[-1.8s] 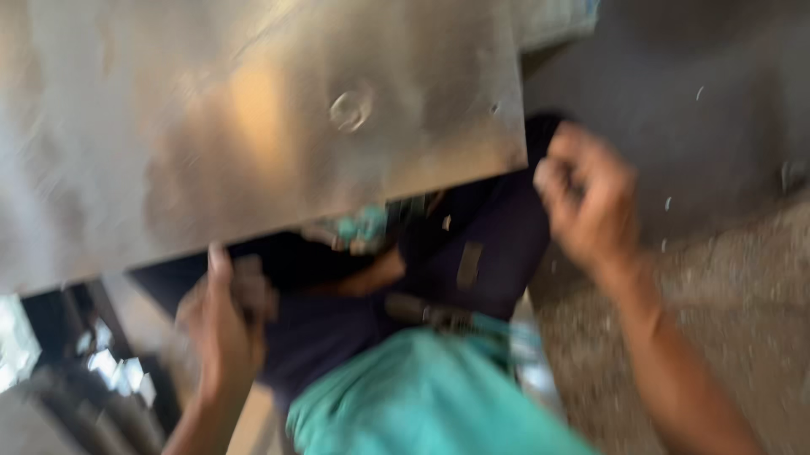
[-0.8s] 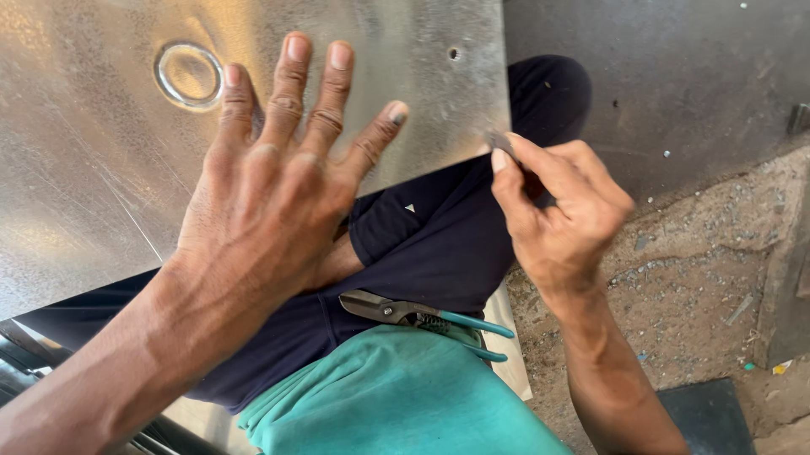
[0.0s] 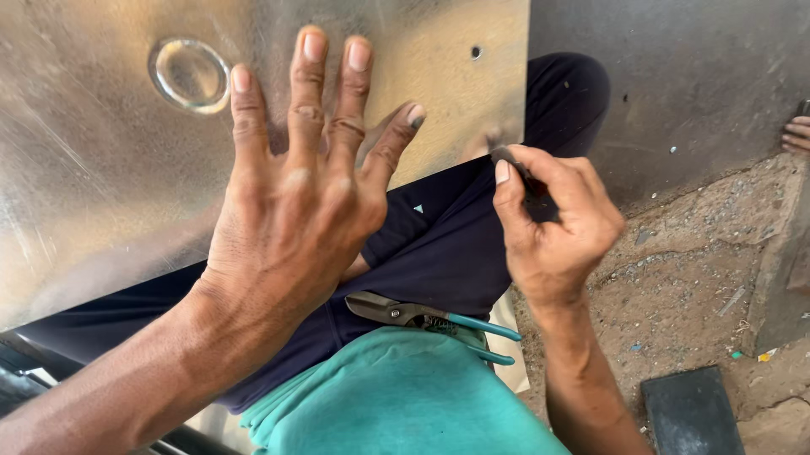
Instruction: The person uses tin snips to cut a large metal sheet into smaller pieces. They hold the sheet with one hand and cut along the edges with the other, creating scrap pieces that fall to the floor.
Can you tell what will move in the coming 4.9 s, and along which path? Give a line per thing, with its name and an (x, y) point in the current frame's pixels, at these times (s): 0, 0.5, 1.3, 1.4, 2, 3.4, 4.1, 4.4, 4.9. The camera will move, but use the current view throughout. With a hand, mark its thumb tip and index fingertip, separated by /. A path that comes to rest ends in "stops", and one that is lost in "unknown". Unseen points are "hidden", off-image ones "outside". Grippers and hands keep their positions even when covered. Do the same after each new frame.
large metal sheet: (215, 126) (230, 129) (246, 133) (212, 141) (84, 287) (130, 224) (154, 194) (152, 193) (171, 189)
teal-handled tin snips: (428, 320) (428, 320) (428, 320) (428, 320) (503, 347) (390, 266) (394, 255) (391, 254) (391, 200)
small dark metal marking gauge: (505, 159) (506, 160) (498, 221) (474, 251) (445, 244) stops
left hand: (365, 241)/(410, 125) (368, 179)/(410, 127) (386, 227)/(464, 115) (449, 259)/(450, 197) (104, 355)/(118, 335) (293, 228)/(307, 199) (326, 225)/(334, 203) (343, 235)/(354, 216) (361, 254)/(371, 239)
right hand: (511, 175)/(523, 165) (515, 164)/(531, 150) (506, 223)/(516, 206) (503, 284)/(510, 250) (516, 341)/(507, 323) (399, 368)/(371, 316) (389, 318)/(371, 301) (386, 307)/(376, 298) (381, 279)/(390, 280)

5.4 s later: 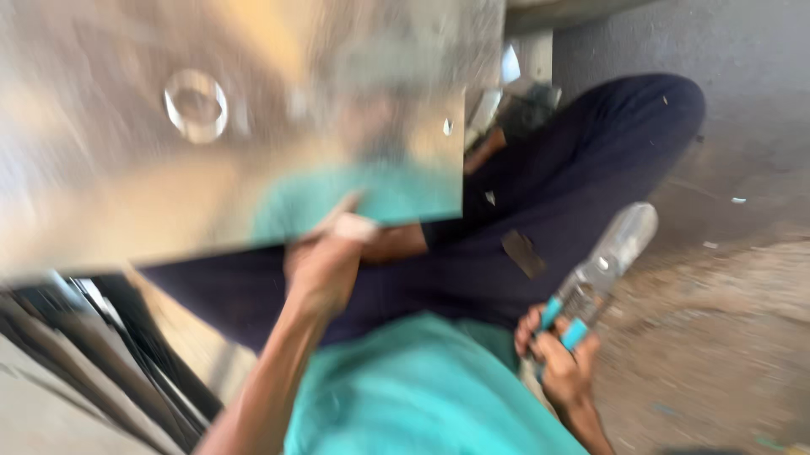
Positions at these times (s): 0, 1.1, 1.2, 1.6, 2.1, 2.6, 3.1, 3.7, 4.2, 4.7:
large metal sheet: (234, 126) (327, 102) (284, 115) (264, 163) (247, 157) (252, 154) (191, 157) (224, 142) (236, 106) (221, 159)
teal-handled tin snips: (595, 281) (529, 228) (510, 259) (383, 309) (313, 276) (327, 274) (420, 260) (405, 233) (436, 221) (373, 248)
left hand: (433, 206)/(427, 178) (507, 143)/(507, 143) (459, 168)/(460, 157) (314, 245)/(293, 210) (303, 248)/(281, 210) (302, 273)/(297, 242) (306, 196)/(319, 180) (377, 147)/(386, 135) (192, 165)/(236, 135) (295, 178)/(296, 153)
right hand: (536, 333)/(528, 317) (462, 303)/(438, 269) (491, 327)/(466, 298) (541, 307)/(499, 267) (490, 264)/(477, 245) (497, 259)/(496, 244) (506, 311)/(481, 277) (441, 309)/(428, 287) (464, 288)/(450, 281) (503, 291)/(476, 264)

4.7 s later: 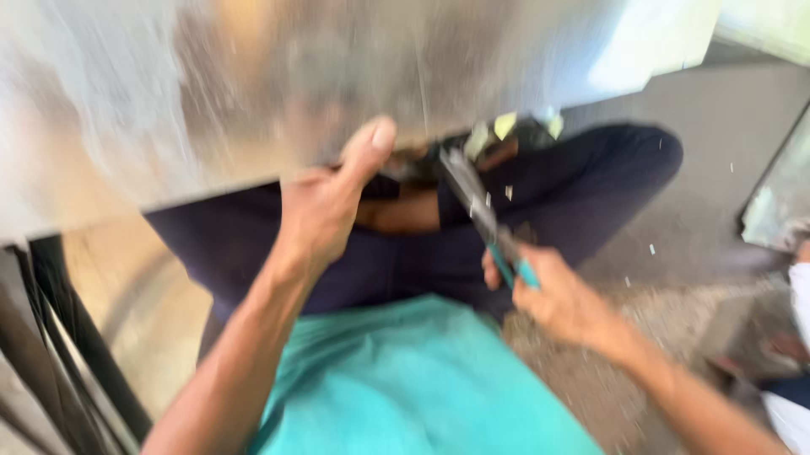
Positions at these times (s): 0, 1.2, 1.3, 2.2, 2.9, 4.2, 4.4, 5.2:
large metal sheet: (304, 82) (308, 70) (301, 62) (276, 72) (139, 138) (157, 104) (171, 96) (147, 78)
teal-handled tin snips: (487, 221) (497, 167) (509, 182) (593, 235) (352, 209) (486, 132) (499, 255) (502, 294)
small dark metal marking gauge: (549, 251) (549, 251) (549, 251) (549, 251) (549, 251) (549, 251) (549, 251) (559, 171)
left hand: (386, 129)/(378, 103) (479, 119)/(475, 107) (484, 93)/(477, 87) outside (214, 197)/(236, 177) (361, 91)/(383, 77) (401, 89)/(397, 77) (63, 260)/(61, 255)
right hand: (523, 295)/(493, 265) (439, 239)/(439, 235) (475, 247)/(489, 235) (541, 272)/(534, 257) (455, 265)/(431, 236) (555, 203)/(561, 187) (538, 304)/(543, 294) (560, 182)/(545, 180)

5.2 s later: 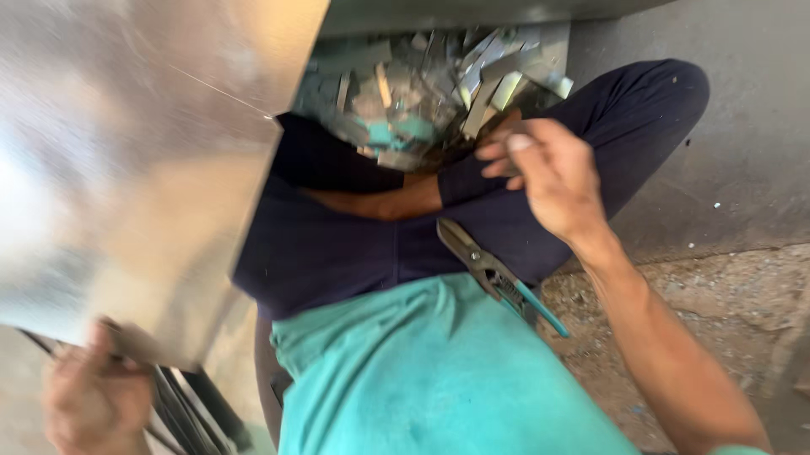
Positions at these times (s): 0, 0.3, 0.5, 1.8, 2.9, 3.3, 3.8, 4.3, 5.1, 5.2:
large metal sheet: (133, 164) (203, 103) (216, 89) (242, 88) (294, 69) (297, 71) (319, 62) (222, 72) (178, 69) (180, 73)
teal-handled tin snips: (496, 274) (496, 274) (496, 274) (496, 274) (537, 205) (512, 206) (494, 176) (457, 231) (344, 196) (349, 193)
small dark metal marking gauge: (513, 136) (498, 116) (467, 80) (460, 62) (515, 205) stops
left hand: (106, 325)/(103, 321) (314, 186)/(318, 193) (354, 145)/(391, 163) (351, 139)/(372, 151) (426, 102)/(430, 97) (428, 106)/(442, 113) (440, 107)/(447, 104) (131, 165)/(160, 163) (228, 210)/(237, 205) (228, 213)/(237, 207)
right hand: (512, 148)/(500, 149) (504, 144)/(507, 117) (483, 104)/(483, 84) (464, 62)/(452, 59) (537, 284)/(515, 251) (503, 275)/(470, 238) (490, 249)/(477, 246) (493, 260)/(478, 259) (399, 244)/(388, 220) (407, 235)/(401, 225)

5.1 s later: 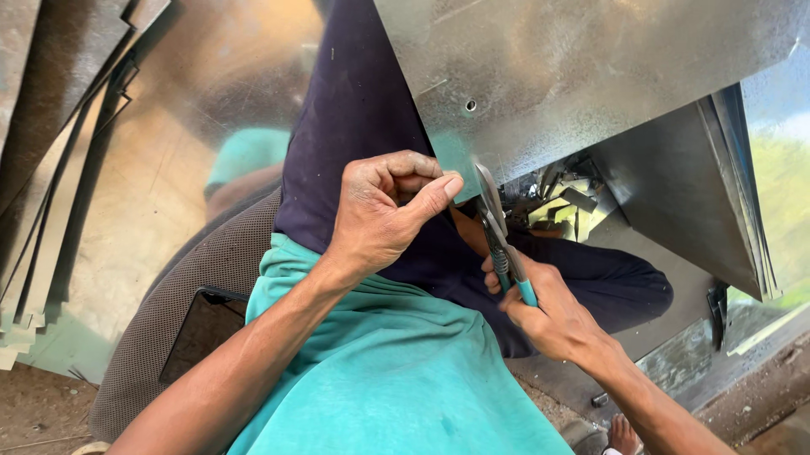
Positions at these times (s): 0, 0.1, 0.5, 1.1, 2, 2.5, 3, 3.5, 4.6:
large metal sheet: (557, 70) (560, 76) (557, 80) (609, 84) (538, 53) (539, 43) (529, 79) (585, 115) (509, 72)
teal-handled tin snips: (500, 238) (502, 237) (504, 231) (540, 213) (514, 247) (495, 184) (577, 252) (570, 282) (553, 219)
small metal offcut strip: hidden hidden (469, 193) (514, 199) hidden hidden hidden hidden hidden
left hand: (451, 186)/(451, 184) (455, 191)/(454, 188) (473, 203)/(463, 212) (521, 230)/(505, 230) (403, 154)/(398, 167) (365, 163)/(381, 137) (469, 143)/(463, 152) (602, 226)/(598, 214) (487, 184)/(478, 184)
right hand: (511, 307)/(495, 274) (516, 303)/(504, 287) (519, 289)/(517, 285) (552, 275)/(543, 266) (537, 310)/(510, 263) (529, 236)/(530, 226) (593, 327)/(549, 296) (513, 327)/(515, 274) (541, 291)/(529, 272)

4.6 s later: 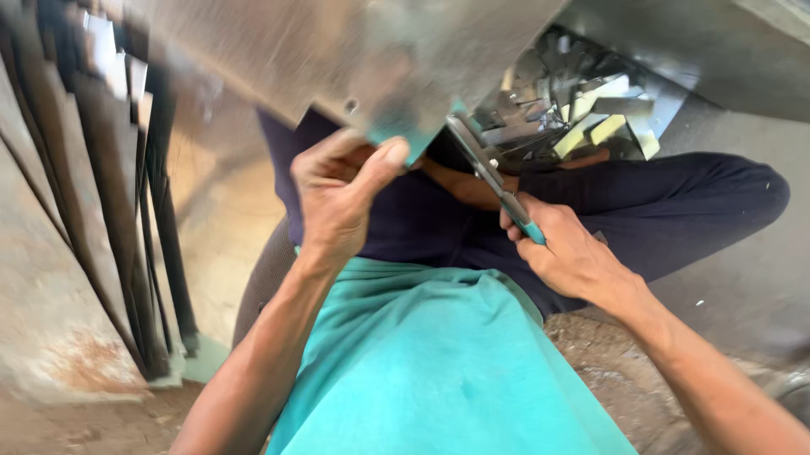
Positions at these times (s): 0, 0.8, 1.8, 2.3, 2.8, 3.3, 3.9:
large metal sheet: (361, 57) (300, 42) hidden hidden hidden hidden hidden
teal-handled tin snips: (494, 177) (516, 296) (445, 313) stops
left hand: (391, 169)/(391, 170) (421, 143)/(412, 129) unknown
right hand: (525, 254)/(510, 237) (538, 343)/(546, 328) (582, 247)/(578, 213) (548, 248)/(538, 233) (732, 148)/(783, 131) outside/(800, 127) outside

